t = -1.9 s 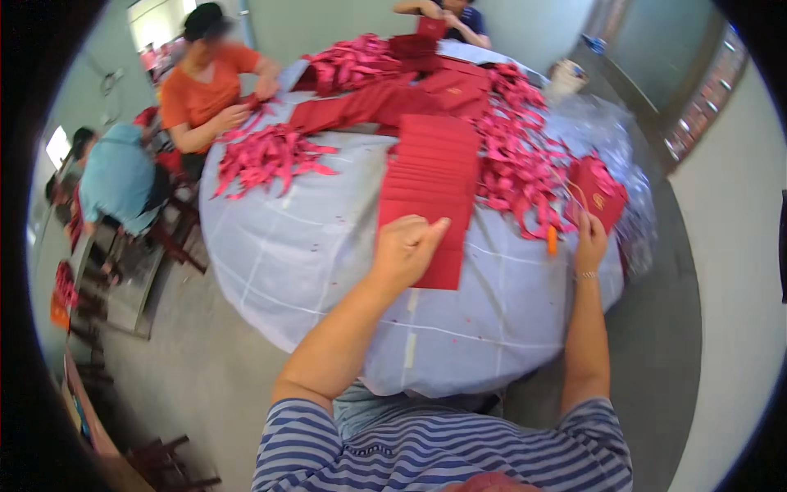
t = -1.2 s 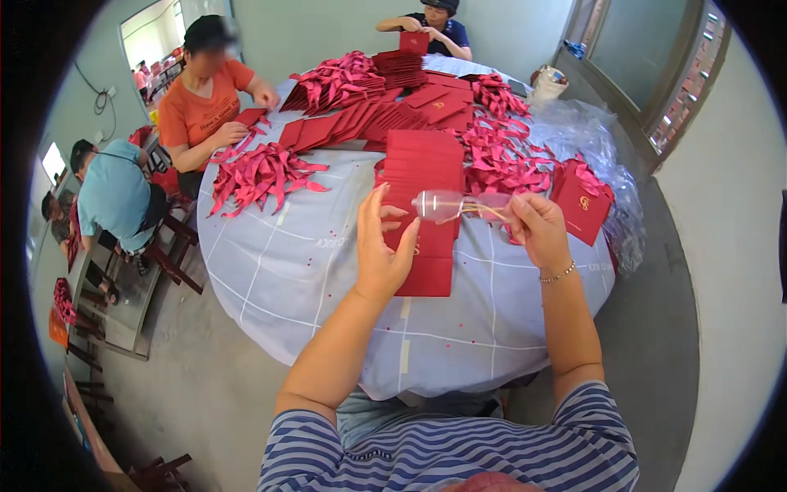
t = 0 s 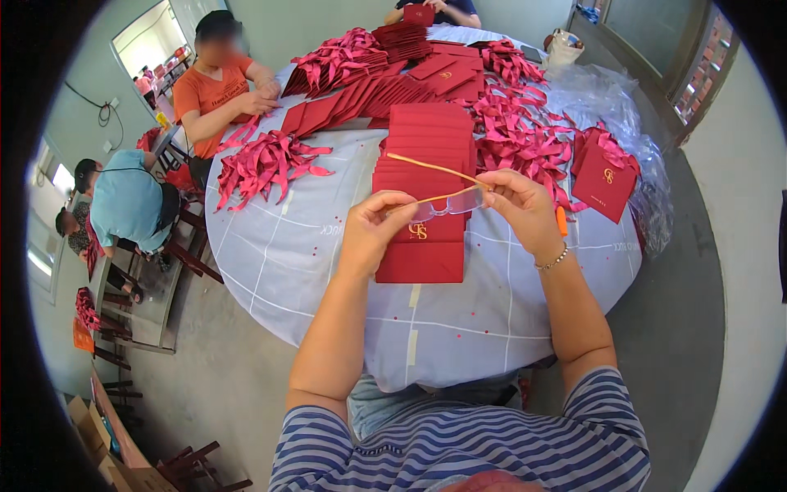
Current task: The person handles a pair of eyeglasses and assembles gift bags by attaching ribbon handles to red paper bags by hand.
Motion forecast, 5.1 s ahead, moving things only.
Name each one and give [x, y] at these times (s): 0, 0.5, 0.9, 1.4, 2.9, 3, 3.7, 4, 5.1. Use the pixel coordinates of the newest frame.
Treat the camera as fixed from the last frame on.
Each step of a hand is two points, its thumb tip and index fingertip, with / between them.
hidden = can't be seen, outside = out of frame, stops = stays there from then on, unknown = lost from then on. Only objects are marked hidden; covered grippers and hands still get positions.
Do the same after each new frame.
rimless eyeglasses with amber arms: [443, 204] [463, 232] [438, 260] [427, 242] [452, 207] [454, 207] [459, 206] [457, 207] [468, 199]
left hand: [409, 203]/[411, 204] [427, 229]/[436, 231] [446, 234]/[456, 221] [407, 198]/[407, 192] [410, 211]/[410, 217] [416, 217]/[415, 219] [412, 216]/[418, 223] [408, 215]/[412, 222] [439, 236]/[441, 237]
right hand: [484, 199]/[479, 180] [506, 188]/[499, 182] [456, 222]/[444, 223] [431, 287]/[440, 267] [495, 185]/[487, 183] [495, 182]/[478, 194] [484, 186]/[475, 206] [482, 188]/[474, 227] [441, 231]/[440, 234]

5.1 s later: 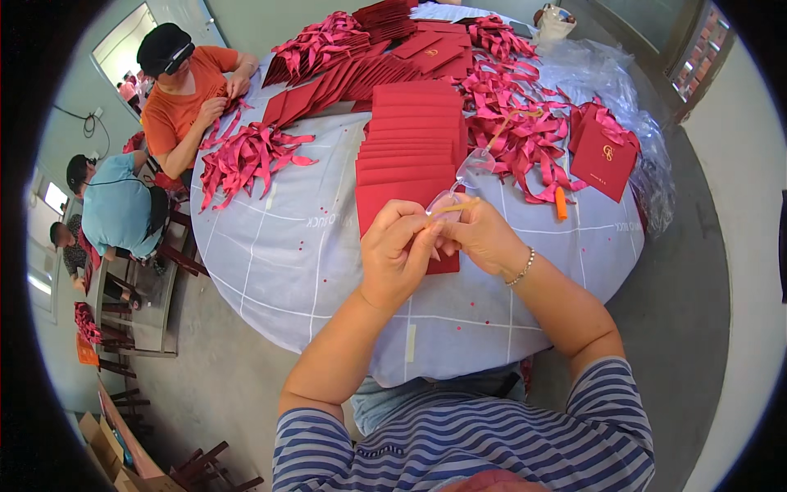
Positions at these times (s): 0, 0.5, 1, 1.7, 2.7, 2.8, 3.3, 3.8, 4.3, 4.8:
rimless eyeglasses with amber arms: [460, 182] [452, 193] [429, 195] [425, 230] [462, 311] [469, 317] [469, 314] hidden hidden hidden
left hand: [430, 224]/[433, 225] [398, 197]/[396, 208] [376, 190]/[374, 199] [339, 254]/[357, 236] [347, 336]/[321, 326] [347, 351]/[322, 334] [345, 361]/[329, 263] [319, 347]/[355, 267] [369, 196]/[363, 178] [391, 210]/[371, 181]
right hand: [433, 218]/[432, 221] [426, 268]/[435, 280] [489, 185]/[490, 170] [538, 240]/[536, 222] [598, 334]/[614, 315] [606, 328]/[631, 324] [599, 325]/[614, 321] [638, 363]/[633, 374] [525, 163]/[523, 146] [483, 174]/[476, 156]

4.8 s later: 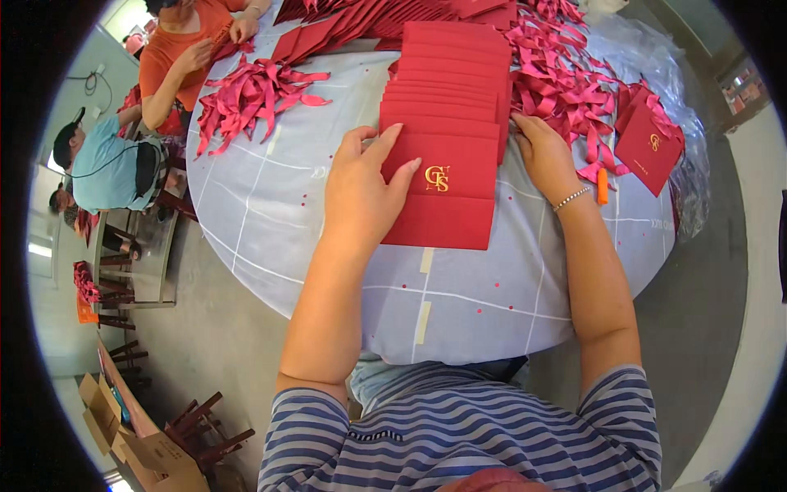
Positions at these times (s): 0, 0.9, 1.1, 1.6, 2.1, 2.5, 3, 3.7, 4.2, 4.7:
red paper gift bag: [437, 192] [442, 207] [456, 197] [458, 192] [450, 201] [462, 218] [474, 226] [469, 224] stops
left hand: [414, 165]/[393, 128] [425, 183]/[405, 148] [435, 187]/[419, 143] [439, 185]/[429, 137] [436, 185]/[425, 143] [456, 198]/[455, 163] [432, 197]/[444, 177] stops
right hand: [521, 136]/[515, 116] [493, 168]/[509, 171] [504, 155]/[514, 158] [509, 146]/[517, 151] [487, 169]/[488, 129] [481, 179]/[491, 161] [487, 182]/[476, 171] [463, 195]/[467, 188] [463, 198]/[465, 188] [458, 213]/[457, 196]

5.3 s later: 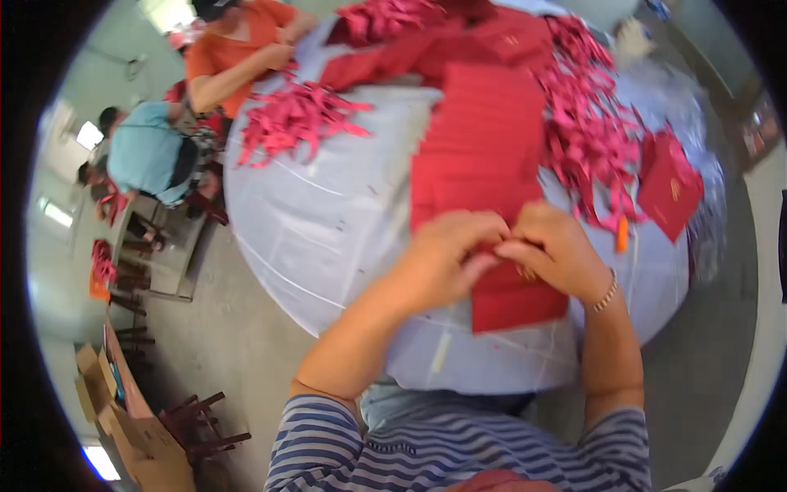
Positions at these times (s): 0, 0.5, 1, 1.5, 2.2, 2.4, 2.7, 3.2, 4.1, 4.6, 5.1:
red paper gift bag: [516, 283] [525, 301] [508, 282] [482, 266] [468, 271] [468, 269] [470, 271] [466, 274] [472, 274] [469, 285] [465, 286]
pink satin ribbon: hidden hidden hidden [473, 239] [480, 275] [480, 274] [524, 220] [512, 235] [522, 207] [505, 277] [497, 275]
left hand: [495, 262]/[502, 236] [517, 282]/[518, 275] [499, 259]/[506, 230] [465, 206]/[467, 195] [469, 228]/[464, 218] [466, 225]/[458, 219] [464, 224]/[456, 216] [455, 196]/[461, 209] [465, 234]/[458, 241] [468, 249]/[439, 248] [464, 247]/[454, 237]
right hand: [505, 254]/[517, 249] [528, 249]/[530, 252] [591, 177]/[590, 154] [514, 253]/[524, 236] [523, 310]/[523, 303] [537, 295]/[535, 286] [592, 205]/[591, 197] [587, 195]/[578, 184] [605, 177]/[597, 165] [523, 239]/[517, 233] [511, 247]/[501, 236]

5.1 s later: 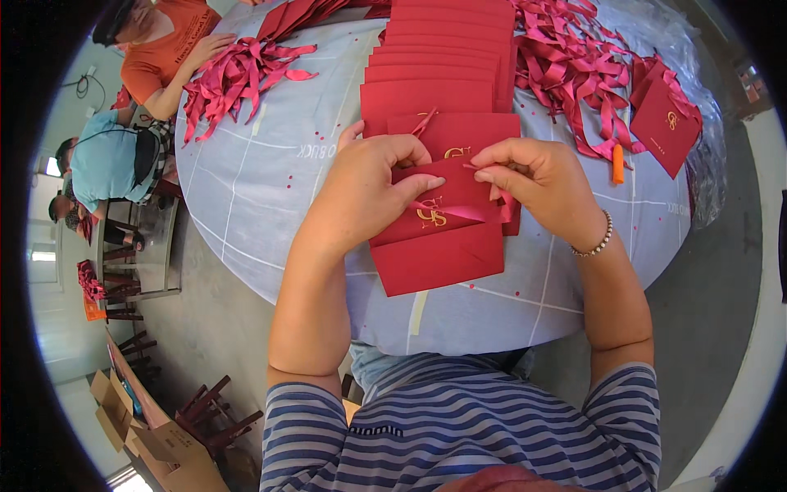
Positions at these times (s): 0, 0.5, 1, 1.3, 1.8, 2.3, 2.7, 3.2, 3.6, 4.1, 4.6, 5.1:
red paper gift bag: [435, 229] [444, 226] [451, 236] [452, 243] [463, 260] [467, 263] [490, 295] [472, 300] [511, 277] [489, 316] [430, 285] [484, 228]
pink satin ribbon: [473, 213] [458, 212] [460, 193] [489, 243] [498, 273] [489, 282] [510, 270] [492, 242] [536, 190] [526, 255] [437, 234] [465, 151]
pink satin ribbon: hidden hidden hidden hidden hidden hidden hidden hidden hidden [638, 137] [598, 135] [580, 134]
left hand: [429, 183]/[416, 172] [438, 186]/[426, 175] [447, 192]/[439, 183] [453, 203]/[447, 189] [467, 240]/[466, 231] [464, 252]/[459, 243] [478, 269]/[473, 259] [476, 252]/[479, 250] [475, 253]/[487, 226] [495, 397]/[460, 306] [401, 306]/[389, 272] [440, 183]/[435, 155]
right hand: [486, 177]/[474, 165] [481, 176]/[476, 172] [477, 176]/[483, 168] [504, 184]/[508, 153] [498, 214]/[510, 217] [483, 192]/[489, 204] [500, 139]/[450, 150] [480, 143]/[493, 146] [554, 127]/[536, 136] [511, 170]/[483, 140] [555, 117]/[565, 110] [584, 96]/[589, 108]

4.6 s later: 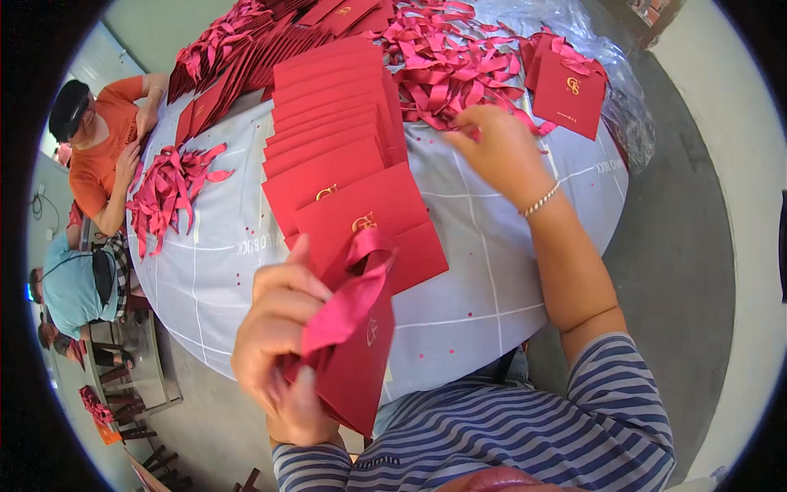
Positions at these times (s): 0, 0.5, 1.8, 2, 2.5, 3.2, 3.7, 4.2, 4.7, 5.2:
red paper gift bag: [355, 344] [408, 271] [414, 271] [409, 280] [415, 263] [409, 270] [409, 275] [413, 267] [415, 269] [423, 281]
pink satin ribbon: [347, 301] [367, 210] [447, 199] [425, 204] [373, 215] [369, 219] hidden hidden hidden hidden
pink satin ribbon: [495, 138] [487, 139] [487, 182] [467, 170] [407, 205] [436, 178] [440, 179] [446, 173] [447, 171] [451, 176]
left hand: [333, 369]/[323, 343] [355, 245]/[342, 223] [381, 256]/[370, 227] [380, 257]/[369, 230] [364, 255]/[353, 237] [366, 251]/[356, 241] [381, 245]/[369, 236] [386, 228]/[380, 222] [391, 229]/[387, 220] [395, 237]/[389, 223]
right hand: [451, 137]/[460, 126] [476, 103]/[485, 112] [454, 151]/[447, 144] [404, 238]/[402, 231] [409, 217]/[401, 209] [392, 238]/[388, 230] [394, 229]/[393, 229] [403, 218]/[402, 215] [402, 214]/[403, 210] [414, 231]/[408, 225]

